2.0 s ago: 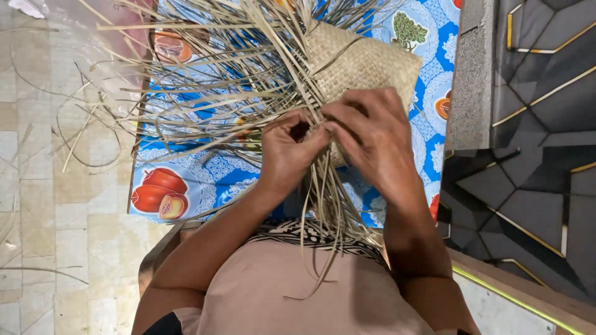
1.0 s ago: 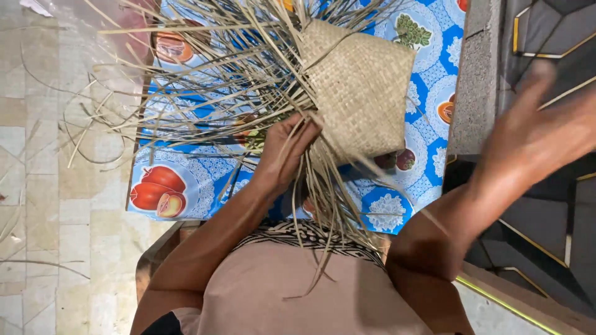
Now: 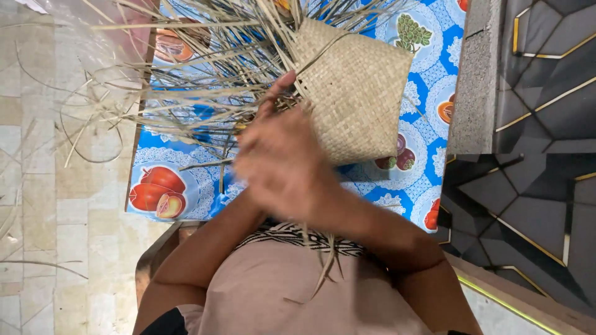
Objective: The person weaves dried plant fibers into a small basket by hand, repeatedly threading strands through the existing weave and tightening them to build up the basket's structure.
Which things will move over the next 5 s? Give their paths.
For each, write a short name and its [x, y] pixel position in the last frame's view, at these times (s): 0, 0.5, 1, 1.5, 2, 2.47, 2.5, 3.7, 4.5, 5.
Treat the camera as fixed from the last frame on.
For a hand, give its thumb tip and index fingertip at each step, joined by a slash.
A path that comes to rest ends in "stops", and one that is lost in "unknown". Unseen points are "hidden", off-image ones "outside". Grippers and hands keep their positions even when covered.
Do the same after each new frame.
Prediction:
left hand: [303, 113]/[288, 77] [277, 157]/[283, 163] [295, 124]/[290, 105] [300, 107]/[298, 124] [295, 118]/[303, 115] [294, 126]/[302, 118] [296, 124]/[302, 115] [304, 105]/[301, 102] [312, 110]/[308, 109] [307, 111]/[310, 125]
right hand: [243, 171]/[239, 173] [360, 117]/[358, 101] [341, 144]/[338, 113] [331, 144]/[325, 109] [299, 111]/[296, 108] [294, 106]/[314, 115] [294, 105]/[315, 115] [303, 100]/[307, 98] [306, 101]/[299, 91] [320, 133]/[309, 130]

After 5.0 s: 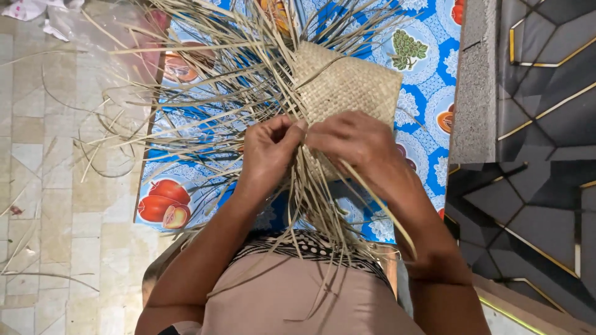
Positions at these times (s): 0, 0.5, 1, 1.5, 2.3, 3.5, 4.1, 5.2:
left hand: [303, 123]/[307, 136] [303, 123]/[296, 131] [299, 117]/[297, 122] [304, 127]/[306, 129] [310, 118]/[300, 113] [268, 148]/[260, 123] [293, 124]/[287, 128] [286, 131]/[297, 123]
right hand: [315, 144]/[304, 141] [322, 61]/[329, 84] [318, 138]/[312, 136] [427, 201]/[418, 197] [350, 209]/[338, 212] [331, 122]/[326, 109] [369, 177]/[385, 113] [288, 121]/[283, 113]

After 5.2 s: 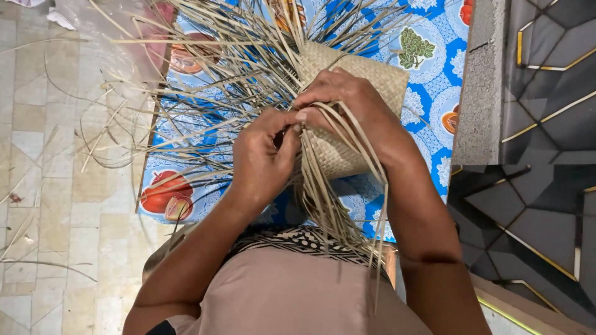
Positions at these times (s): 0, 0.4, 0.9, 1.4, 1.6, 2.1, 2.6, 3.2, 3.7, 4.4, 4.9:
left hand: [294, 126]/[305, 118] [297, 125]/[305, 123] [299, 125]/[304, 121] [297, 121]/[304, 123] [299, 118]/[296, 118] [302, 118]/[306, 122] [302, 116]/[297, 111] [301, 125]/[301, 132] [304, 124]/[302, 137] [299, 126]/[298, 128] [309, 122]/[312, 126]
right hand: [296, 116]/[292, 107] [299, 114]/[300, 111] [300, 125]/[294, 122] [285, 90]/[269, 75] [298, 103]/[294, 93] [311, 128]/[301, 121] [296, 102]/[292, 97] [315, 154]/[304, 150] [259, 35]/[252, 45] [298, 146]/[302, 144] [334, 217]/[332, 208]

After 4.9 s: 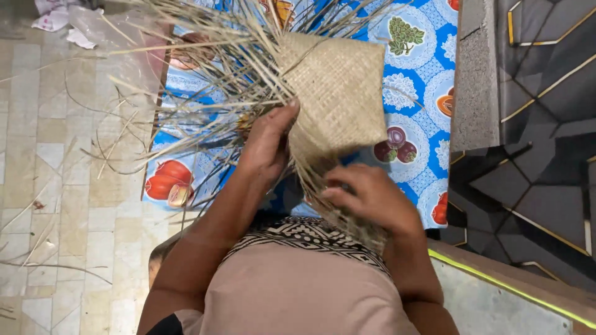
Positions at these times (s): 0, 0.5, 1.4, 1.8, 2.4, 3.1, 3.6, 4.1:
partly woven straw basket: [328, 93] [340, 93] [340, 68] [340, 63] [338, 62] [340, 54] [347, 52] [339, 51]
left hand: [300, 104]/[305, 110] [321, 104]/[310, 103] [323, 108]/[314, 114] [321, 113]/[313, 110] [305, 102]/[284, 74] [257, 158]/[260, 152] [303, 80]/[302, 83] [301, 101]/[306, 98]
right hand: [327, 191]/[326, 184] [385, 50]/[394, 25] [330, 80]/[324, 75] [315, 99]/[309, 96] [297, 97]/[298, 95] [360, 101]/[367, 79] [352, 123]/[363, 83] [304, 99]/[296, 93]

